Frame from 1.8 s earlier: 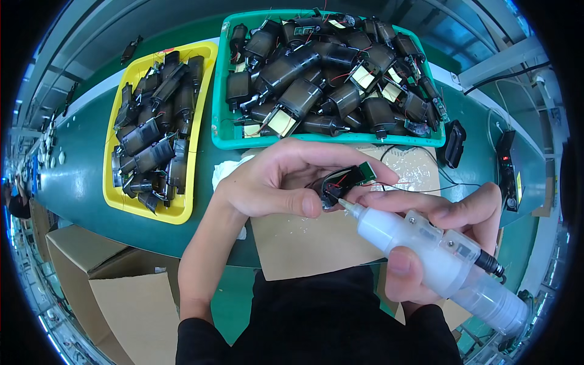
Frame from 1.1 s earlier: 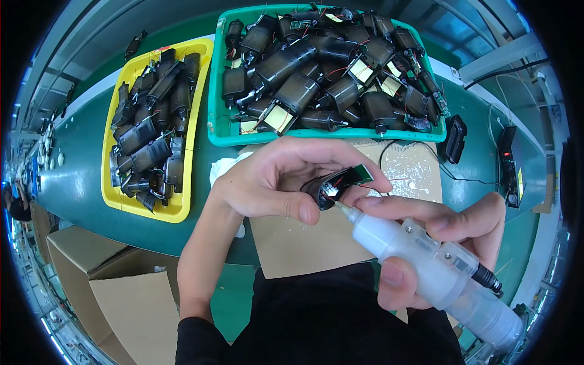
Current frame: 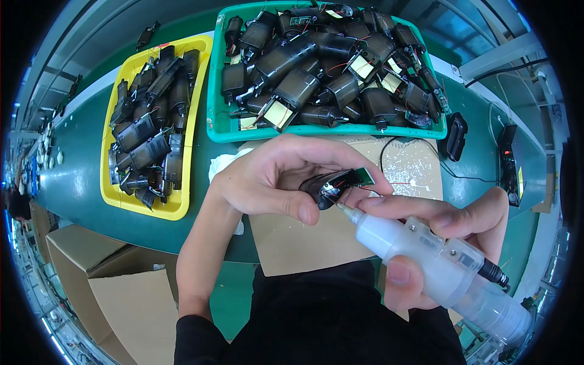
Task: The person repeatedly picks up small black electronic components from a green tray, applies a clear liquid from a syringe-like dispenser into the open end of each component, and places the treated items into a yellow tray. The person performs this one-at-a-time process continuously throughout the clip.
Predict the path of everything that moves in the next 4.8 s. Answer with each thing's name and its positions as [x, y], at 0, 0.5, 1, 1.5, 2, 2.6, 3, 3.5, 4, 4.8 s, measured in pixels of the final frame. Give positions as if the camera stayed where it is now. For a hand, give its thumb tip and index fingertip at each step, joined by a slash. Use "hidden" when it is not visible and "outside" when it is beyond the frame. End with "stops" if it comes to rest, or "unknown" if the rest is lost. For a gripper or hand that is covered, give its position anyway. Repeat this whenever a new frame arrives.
white syringe dispenser: [436, 271] [435, 269] [437, 271] [438, 236] [408, 214] [408, 216] [451, 217] [447, 247] [439, 245] [436, 241]
black electronic component: [332, 186] [332, 187] [332, 188] [252, 128] [207, 105] [166, 87] [145, 78] stops
black electronic component: hidden hidden hidden [163, 27] [163, 27] outside [280, 82] [325, 168] [325, 178] [326, 178]
left hand: [312, 240]/[371, 177] [313, 239]/[371, 180] [313, 244]/[372, 182] [267, 149]/[286, 93] [127, 58]/[124, 49] [186, 8]/outside [243, 41]/[311, 44] [291, 176]/[352, 152] [300, 193]/[350, 161] [301, 199]/[348, 161]
right hand: [391, 267]/[451, 223] [394, 264]/[450, 223] [399, 264]/[453, 220] [396, 212]/[424, 196] [366, 201]/[384, 190] [364, 201]/[383, 189] [400, 189]/[429, 167] [429, 250]/[448, 185] [402, 259]/[442, 185] [386, 244]/[441, 185]

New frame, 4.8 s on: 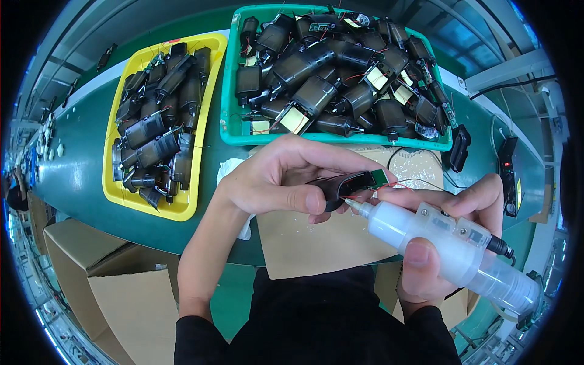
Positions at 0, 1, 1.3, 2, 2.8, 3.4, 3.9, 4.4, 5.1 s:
white syringe dispenser: [447, 251] [446, 257] [446, 259] [448, 262] [426, 237] [410, 232] [421, 233] [457, 246] [457, 269]
black electronic component: [343, 188] [340, 192] [339, 194] [340, 196] [252, 118] [118, 108] stops
black electronic component: [308, 102] [308, 102] [308, 102] [308, 102] [308, 102] [311, 95] [251, 38] [371, 123] [337, 186]
left hand: [325, 209]/[361, 171] [319, 213]/[362, 176] [319, 213]/[361, 178] [314, 217]/[361, 181] [260, 127]/[281, 85] [312, 101]/[311, 76] [225, 49]/[226, 24] [363, 169]/[378, 90] [307, 195]/[373, 169]
right hand: [412, 255]/[450, 198] [412, 271]/[452, 204] [414, 271]/[451, 209] [416, 264]/[413, 209] [382, 233]/[404, 204] [371, 218]/[390, 208] [382, 215]/[404, 205] [427, 220]/[447, 207] [439, 263]/[463, 218]

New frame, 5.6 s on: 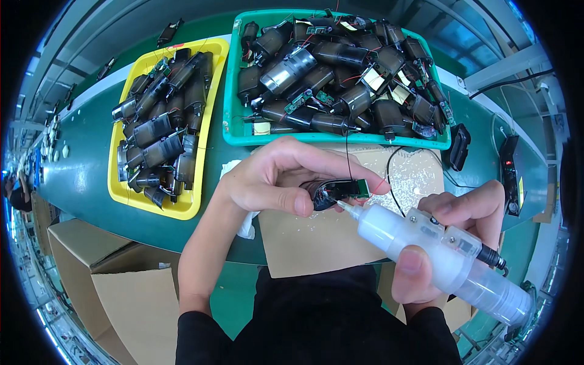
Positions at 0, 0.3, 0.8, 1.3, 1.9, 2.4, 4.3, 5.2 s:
white syringe dispenser: [440, 261] [436, 260] [434, 259] [436, 258] [437, 262] [438, 260] [417, 215] [454, 245]
black electronic component: [334, 192] [331, 192] [330, 193] [329, 196] [329, 199] [328, 200] [127, 106] [127, 106]
black electronic component: hidden hidden hidden hidden hidden hidden outside [352, 187]
left hand: [303, 220]/[366, 181] [302, 222]/[366, 183] [305, 229]/[365, 182] [305, 229]/[364, 187] [304, 231]/[364, 191] [302, 235]/[363, 193] outside [326, 209]/[367, 171]
right hand: [403, 261]/[448, 213] [402, 258]/[444, 209] [392, 256]/[441, 205] [391, 255]/[439, 208] [395, 263]/[441, 208] [399, 266]/[444, 208] [375, 204]/[396, 193] [436, 240]/[462, 199]

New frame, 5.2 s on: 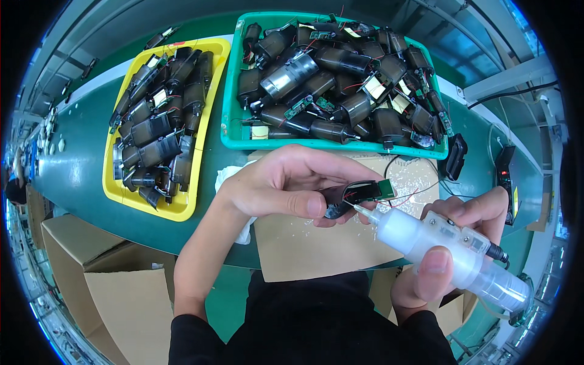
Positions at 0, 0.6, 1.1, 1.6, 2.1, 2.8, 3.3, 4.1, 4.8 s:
white syringe dispenser: [449, 257] [446, 259] [445, 259] [445, 261] [446, 265] [447, 265] [459, 277] [400, 228] [442, 228]
black electronic component: [350, 196] [345, 204] [344, 206] [343, 211] [342, 214] [342, 215] [346, 186] [122, 105] [122, 105]
black electronic component: hidden hidden hidden hidden hidden hidden hidden [227, 25] [280, 62]
left hand: [325, 219]/[366, 181] [324, 228]/[369, 184] [323, 232]/[368, 190] [319, 235]/[366, 198] [319, 236]/[364, 207] [317, 234]/[362, 211] [328, 194]/[376, 170] [228, 21]/[228, 5] [259, 24]/[318, 35]
right hand: [433, 253]/[458, 211] [426, 256]/[458, 213] [425, 259]/[455, 216] [428, 263]/[454, 220] [433, 268]/[457, 227] [431, 266]/[459, 228] [471, 295]/[478, 235] [364, 214]/[383, 206] [406, 203]/[429, 191]

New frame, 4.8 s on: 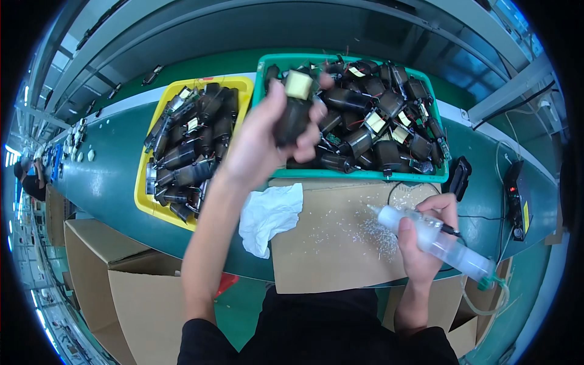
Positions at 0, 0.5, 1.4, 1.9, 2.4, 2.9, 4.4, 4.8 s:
white syringe dispenser: [434, 243] [429, 266] [421, 272] [420, 273] [419, 273] [422, 274] [417, 243] [407, 238]
black electronic component: [294, 108] [350, 211] [342, 218] [342, 219] [342, 221] [341, 222] [254, 152] [151, 178]
left hand: [276, 78]/[324, 82] [327, 220]/[365, 199] [324, 240]/[363, 205] [324, 241]/[360, 205] [323, 243]/[361, 206] [322, 243]/[361, 208] [257, 165]/[267, 131] [140, 158]/[137, 143]
right hand: [400, 221]/[423, 211] [402, 262]/[440, 232] [388, 263]/[434, 237] [389, 265]/[430, 238] [387, 265]/[431, 237] [391, 267]/[435, 237] [386, 228]/[408, 216] [377, 227]/[391, 217]

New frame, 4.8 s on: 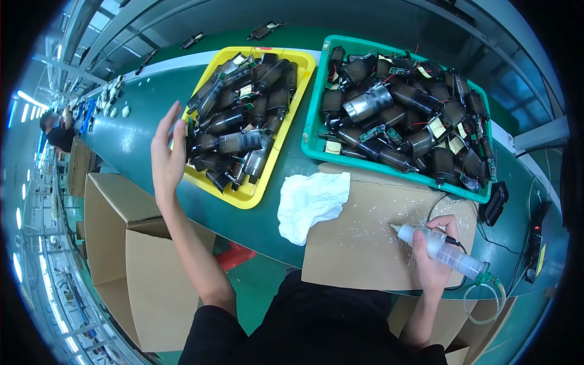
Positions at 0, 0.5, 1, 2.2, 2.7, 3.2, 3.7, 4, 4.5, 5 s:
white syringe dispenser: [442, 252] [437, 260] [446, 253] [464, 270] [460, 275] [460, 274] [461, 276] [460, 279] stops
black electronic component: [263, 31] [279, 28] [307, 3] [402, 198] [401, 200] [399, 206] [399, 209] [398, 211] [396, 214] [394, 216]
left hand: [181, 119]/[180, 103] [277, 32]/[276, 21] [320, 18]/[318, 7] [386, 220]/[424, 182] [393, 224]/[416, 186] [385, 228]/[414, 193] [383, 230]/[413, 200] [380, 232]/[411, 202] [378, 237]/[413, 206] [375, 242]/[411, 217]
right hand: [415, 234]/[431, 227] [409, 240]/[429, 233] [420, 233]/[435, 230] [440, 256]/[474, 235] [421, 265]/[472, 239] [431, 264]/[473, 242] [433, 270]/[475, 241] [433, 271]/[474, 244] [429, 276]/[470, 249] [430, 275]/[472, 248]

